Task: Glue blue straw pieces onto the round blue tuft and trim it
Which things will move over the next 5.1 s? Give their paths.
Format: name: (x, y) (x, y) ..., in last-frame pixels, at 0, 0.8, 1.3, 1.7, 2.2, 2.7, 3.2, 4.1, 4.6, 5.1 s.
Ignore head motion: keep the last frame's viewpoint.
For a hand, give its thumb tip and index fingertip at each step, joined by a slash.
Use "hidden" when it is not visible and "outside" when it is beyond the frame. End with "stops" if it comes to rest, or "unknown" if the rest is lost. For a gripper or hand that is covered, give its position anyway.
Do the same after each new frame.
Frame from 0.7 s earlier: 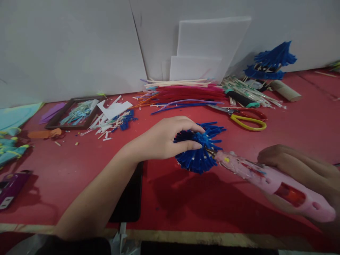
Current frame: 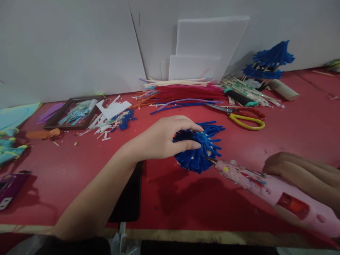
pink hot glue gun: (276, 193) (275, 179) (278, 182) (281, 187) (294, 204) (270, 151) stops
short blue straw piece: hidden hidden hidden hidden hidden hidden hidden (231, 121) (239, 146) (232, 152)
left hand: (199, 145)/(204, 135) (201, 146)/(204, 136) (199, 145)/(203, 135) (200, 145)/(204, 136) (200, 145)/(203, 135) (199, 145)/(202, 130) (202, 129)/(200, 121) (205, 123)/(204, 128) (203, 129)/(208, 144) (204, 129)/(206, 146)
right hand: (272, 182)/(261, 182) (269, 169)/(258, 166) (271, 173)/(262, 171) (280, 179)/(270, 178) (296, 188)/(271, 179) (270, 142)/(255, 132) (206, 132)/(206, 134) (210, 124)/(212, 125) (215, 156)/(231, 158) (231, 160)/(253, 165)

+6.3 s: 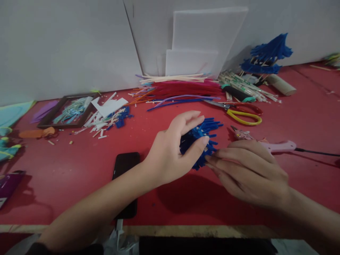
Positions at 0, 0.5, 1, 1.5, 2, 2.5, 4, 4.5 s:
round blue tuft: (197, 145) (197, 145) (196, 145) (197, 146) (196, 147) (195, 148) (192, 152) (192, 152)
short blue straw piece: hidden hidden hidden hidden hidden (205, 124) (226, 144) hidden
left hand: (208, 139)/(202, 118) (203, 140)/(202, 118) (204, 139)/(206, 120) (205, 139)/(206, 122) (205, 140)/(200, 116) (192, 139)/(203, 121) (205, 133)/(202, 134) (196, 120)/(199, 111)
right hand: (212, 157)/(205, 173) (210, 162)/(210, 171) (210, 160)/(208, 169) (210, 160)/(209, 167) (231, 119)/(225, 117) (209, 126)/(209, 128) (231, 144)/(220, 146) unknown

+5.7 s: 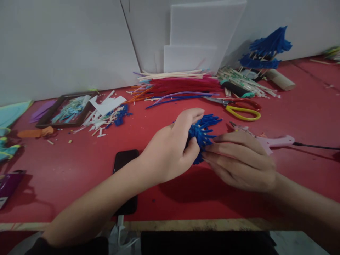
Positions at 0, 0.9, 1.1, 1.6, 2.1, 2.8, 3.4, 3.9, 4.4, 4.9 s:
pink hot glue gun: (264, 143) (264, 143) (264, 143) (264, 143) (259, 143) (285, 158) (260, 163) (261, 158) (259, 162) (261, 170)
round blue tuft: (198, 141) (199, 143) (199, 143) (196, 141) (191, 145) stops
left hand: (191, 138)/(204, 115) (201, 134)/(205, 121) (201, 134)/(204, 121) (218, 143)/(204, 117) (199, 140)/(204, 123) (198, 137)/(200, 122) (193, 130)/(199, 119) (190, 135)/(199, 119) (188, 134)/(202, 121) (192, 135)/(202, 120)
right hand: (207, 155)/(204, 160) (202, 157)/(202, 157) (204, 158)/(202, 157) (214, 156)/(209, 151) (271, 137)/(265, 124) (277, 161)/(258, 151) (244, 156)/(236, 153) (245, 150)/(243, 151) (245, 159)/(247, 157) (253, 167)/(251, 165)

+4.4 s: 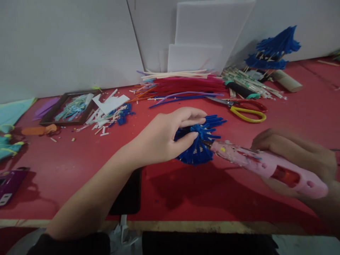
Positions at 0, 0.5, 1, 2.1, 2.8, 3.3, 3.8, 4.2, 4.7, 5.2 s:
pink hot glue gun: (268, 165) (271, 173) (268, 178) (272, 143) stops
short blue straw piece: hidden hidden hidden (209, 120) (211, 113) (231, 108) (240, 141) (229, 152) (226, 130) (207, 143)
left hand: (194, 135)/(208, 121) (198, 136)/(209, 121) (199, 140)/(207, 122) (209, 138)/(206, 124) (208, 120)/(204, 115) (201, 118)/(207, 122) (202, 133)/(212, 147) (204, 137)/(211, 153) (194, 128)/(213, 111) (194, 144)/(205, 115)
right hand: (251, 161)/(253, 159) (260, 170)/(257, 167) (265, 170)/(258, 172) (208, 125)/(205, 115) (215, 110)/(215, 119) (202, 113)/(211, 117) (214, 155)/(239, 154) (241, 154)/(234, 161) (236, 141)/(234, 148) (215, 153)/(212, 163)

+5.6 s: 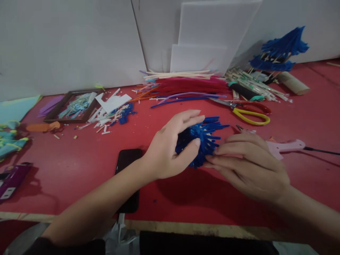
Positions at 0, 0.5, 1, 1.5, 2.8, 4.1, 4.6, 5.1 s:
left hand: (198, 142)/(204, 116) (207, 134)/(207, 116) (206, 145)/(205, 120) (201, 141)/(203, 121) (197, 142)/(195, 124) (193, 133)/(196, 130) (195, 137)/(199, 122) (195, 135)/(199, 128)
right hand: (211, 158)/(210, 163) (207, 161)/(208, 160) (206, 161)/(205, 162) (208, 159)/(207, 163) (199, 136)/(190, 128) (201, 132)/(195, 130) (201, 134)/(194, 131) (200, 135)/(196, 133)

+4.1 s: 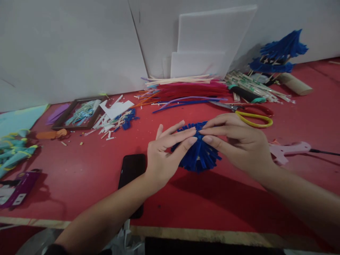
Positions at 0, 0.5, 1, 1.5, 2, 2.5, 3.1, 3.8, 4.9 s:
pink hot glue gun: (278, 151) (278, 151) (278, 151) (278, 151) (269, 151) (291, 147) (297, 193) (279, 181) (296, 172)
left hand: (195, 138)/(198, 135) (198, 142)/(201, 127) (198, 140)/(202, 133) (203, 145)/(202, 130) (199, 138)/(208, 125) (201, 143)/(203, 114) (199, 131)/(206, 120) (208, 141)/(207, 122) (213, 152)/(207, 124)
right hand: (204, 137)/(197, 135) (204, 139)/(196, 136) (203, 140)/(198, 138) (270, 131)/(261, 116) (290, 156)/(273, 137) (286, 155)/(278, 136) (290, 185)/(259, 158) (276, 176)/(263, 165) (288, 173)/(275, 152)

